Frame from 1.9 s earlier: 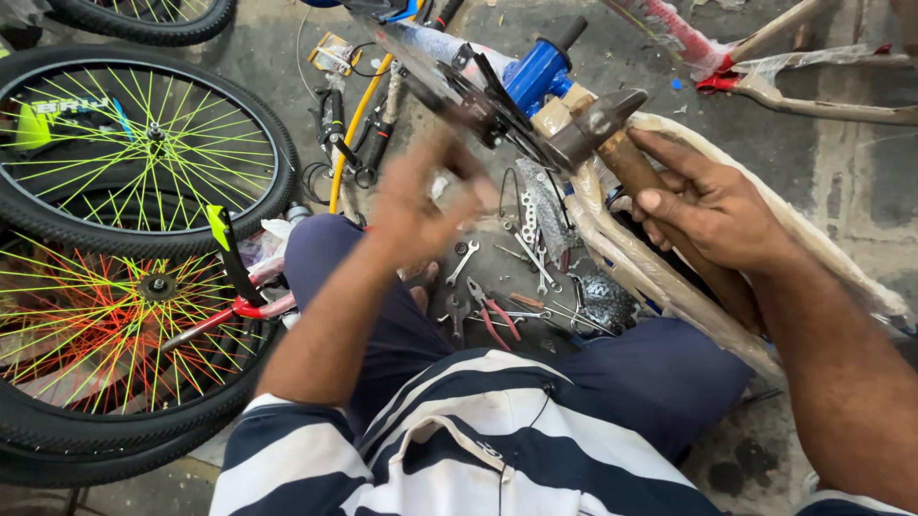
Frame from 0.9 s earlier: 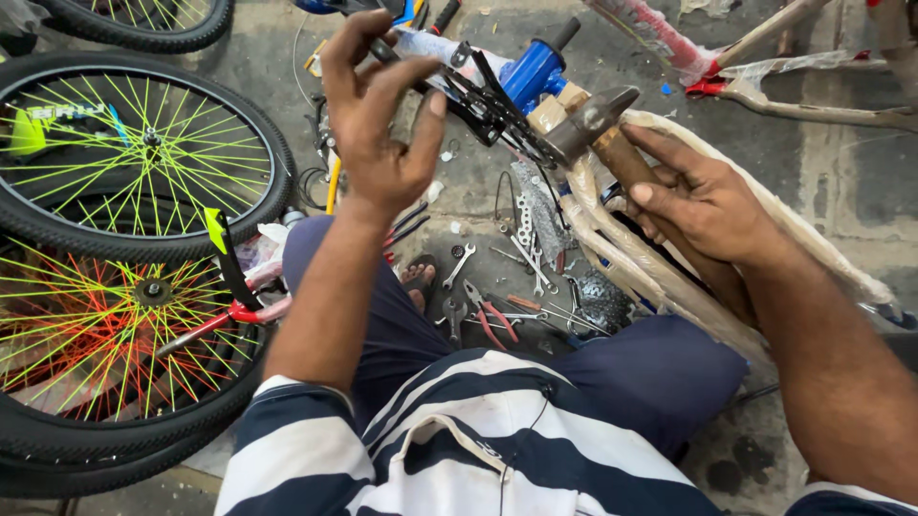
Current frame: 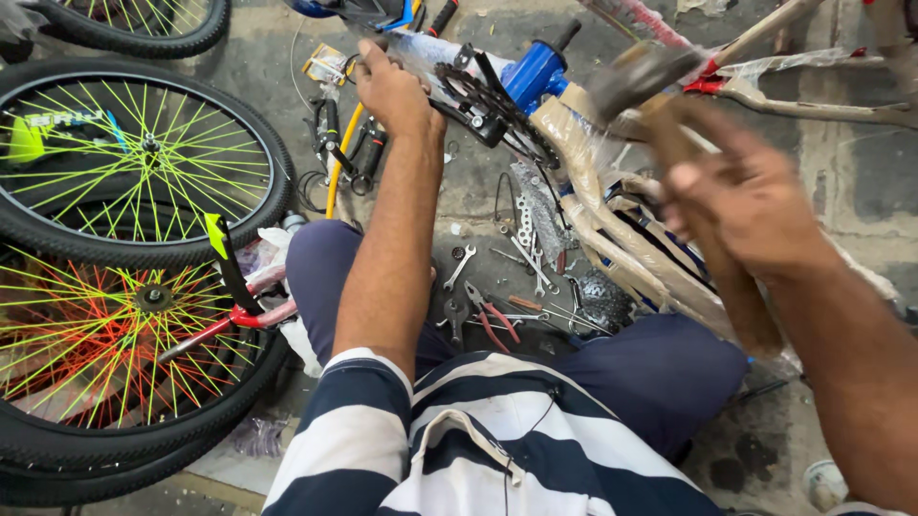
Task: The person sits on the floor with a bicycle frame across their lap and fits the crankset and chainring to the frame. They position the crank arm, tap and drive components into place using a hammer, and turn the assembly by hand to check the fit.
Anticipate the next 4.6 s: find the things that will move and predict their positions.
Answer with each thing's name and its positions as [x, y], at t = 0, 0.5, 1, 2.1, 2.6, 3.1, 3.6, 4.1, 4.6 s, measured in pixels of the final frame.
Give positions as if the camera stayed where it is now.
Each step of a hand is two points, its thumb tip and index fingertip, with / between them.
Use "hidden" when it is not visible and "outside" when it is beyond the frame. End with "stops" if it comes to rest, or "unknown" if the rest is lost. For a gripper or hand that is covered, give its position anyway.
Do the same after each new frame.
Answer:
wooden-handled hammer: [686, 165] [812, 175] [756, 121] [637, 175] stops
left hand: [360, 45]/[386, 49] [361, 44]/[386, 48] [359, 36]/[387, 46] [442, 144]/[437, 122] [525, 264]/[565, 211] [501, 190]/[490, 162] [387, 86]/[368, 18] [392, 90]/[385, 63] [555, 224]/[567, 219]
right hand: [685, 179]/[683, 112] [826, 99]/[871, 43] [750, 111]/[796, 43] [639, 191]/[619, 128] stops

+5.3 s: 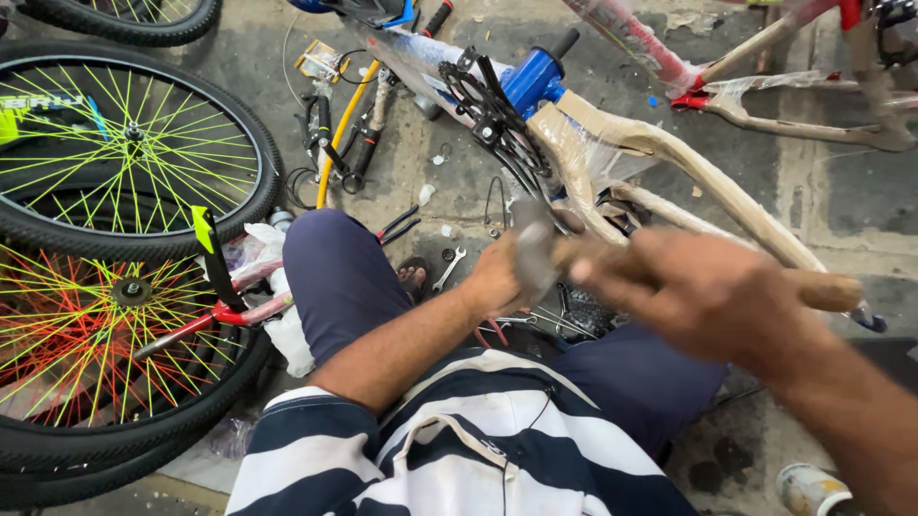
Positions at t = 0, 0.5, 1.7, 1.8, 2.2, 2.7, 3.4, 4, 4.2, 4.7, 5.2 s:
wooden-handled hammer: [638, 265] [582, 328] [660, 201] [680, 184] [633, 182] stops
left hand: [549, 233]/[573, 216] [553, 227]/[581, 219] [568, 256]/[582, 235] [575, 274]/[585, 243] [569, 287]/[583, 219] [422, 118]/[401, 46] [457, 164]/[439, 130] [432, 135]/[423, 93] [493, 193]/[489, 136] [488, 202]/[492, 168] [462, 175]/[456, 121]
right hand: [619, 280]/[603, 260] [568, 338]/[506, 337] [651, 227]/[659, 154] [664, 198]/[660, 125] [628, 189]/[610, 133] stops

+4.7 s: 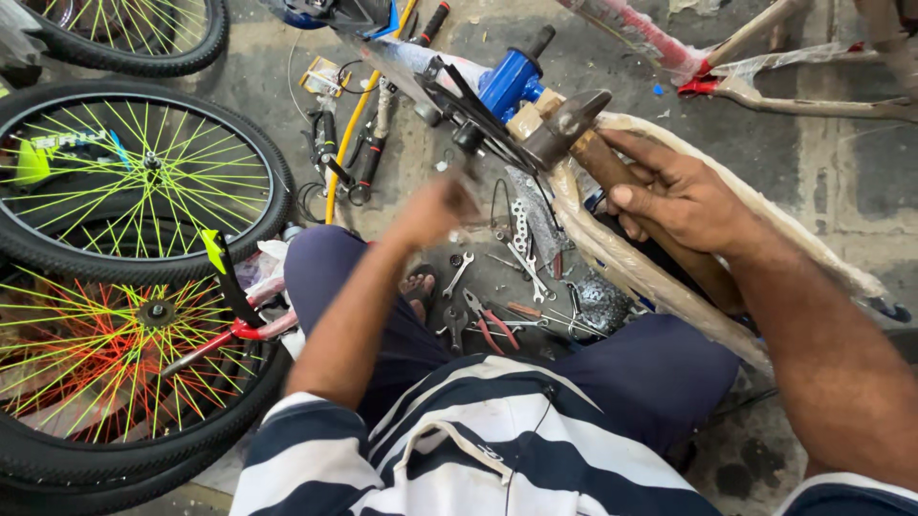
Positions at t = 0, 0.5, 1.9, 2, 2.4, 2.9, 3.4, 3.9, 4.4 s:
wooden-handled hammer: [624, 185] [622, 184] [634, 184] [687, 162] [718, 134] [658, 160] [643, 201] [637, 167] [626, 173]
left hand: [481, 212]/[483, 177] [452, 187]/[443, 133] [486, 172]/[507, 194] [486, 172]/[507, 193] [485, 172]/[506, 195] [482, 172]/[506, 193] [489, 175]/[507, 198] [488, 166]/[508, 186] [511, 184]/[524, 184]
right hand: [618, 196]/[599, 134] [619, 196]/[599, 132] [641, 191]/[625, 129] [681, 155]/[683, 93] [699, 107]/[740, 28] [652, 164]/[652, 90] [658, 177]/[672, 115] [640, 180]/[626, 121] [632, 184]/[608, 126]

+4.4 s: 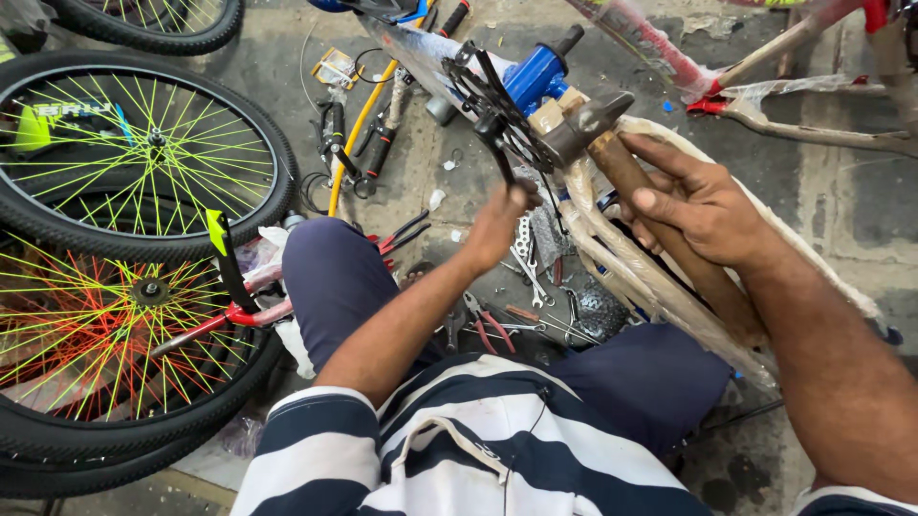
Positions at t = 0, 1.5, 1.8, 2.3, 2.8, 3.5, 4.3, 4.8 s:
wooden-handled hammer: [638, 188] [635, 184] [635, 191] [636, 193] [635, 193] [638, 193] [639, 193] [661, 204]
left hand: [521, 190]/[533, 191] [496, 215]/[500, 160] [450, 191]/[456, 129] [497, 276]/[512, 232] [526, 289]/[543, 249] [508, 286]/[512, 258] [439, 119]/[410, 58] [443, 117]/[407, 78]
right hand: [644, 200]/[624, 141] [633, 196]/[618, 133] [636, 203]/[619, 140] [637, 205]/[619, 144] [636, 207]/[620, 143] [641, 206]/[625, 145] [638, 203]/[622, 146] [660, 202]/[660, 135]

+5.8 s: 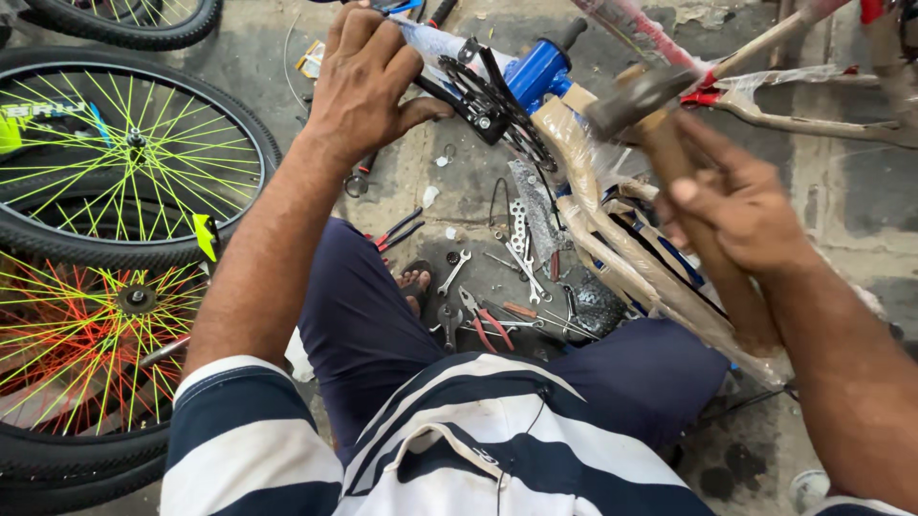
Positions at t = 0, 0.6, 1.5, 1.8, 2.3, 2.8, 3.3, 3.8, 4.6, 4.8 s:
wooden-handled hammer: [683, 183] [641, 190] stops
left hand: [443, 115]/[407, 68] [457, 144]/[422, 83] [427, 128]/[413, 55] [512, 231]/[501, 171] [459, 160]/[444, 98] [433, 135]/[410, 63] [433, 139]/[390, 54] [496, 243]/[515, 186] [495, 173]/[530, 184] [495, 174]/[522, 200]
right hand: [679, 191]/[680, 117] [643, 205]/[627, 139] stops

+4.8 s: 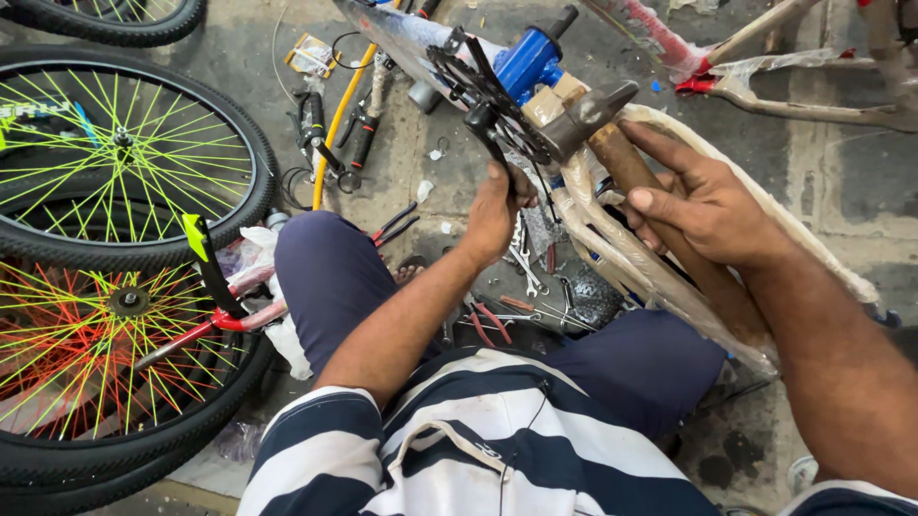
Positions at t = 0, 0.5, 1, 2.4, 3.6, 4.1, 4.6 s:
wooden-handled hammer: [638, 178] [795, 186] [724, 158] [629, 174] [629, 174] [634, 183] [696, 152]
left hand: [492, 166]/[520, 192] [495, 171]/[524, 193] [492, 166]/[522, 188] [442, 140]/[417, 70] [414, 91]/[396, 0] [403, 102]/[366, 46] [404, 96]/[366, 44]
right hand: [638, 199]/[623, 127] [798, 122]/[849, 36] [714, 163]/[738, 79] [629, 192]/[615, 121] [627, 193]/[617, 122] [633, 197]/[626, 123] [686, 161]/[704, 85]

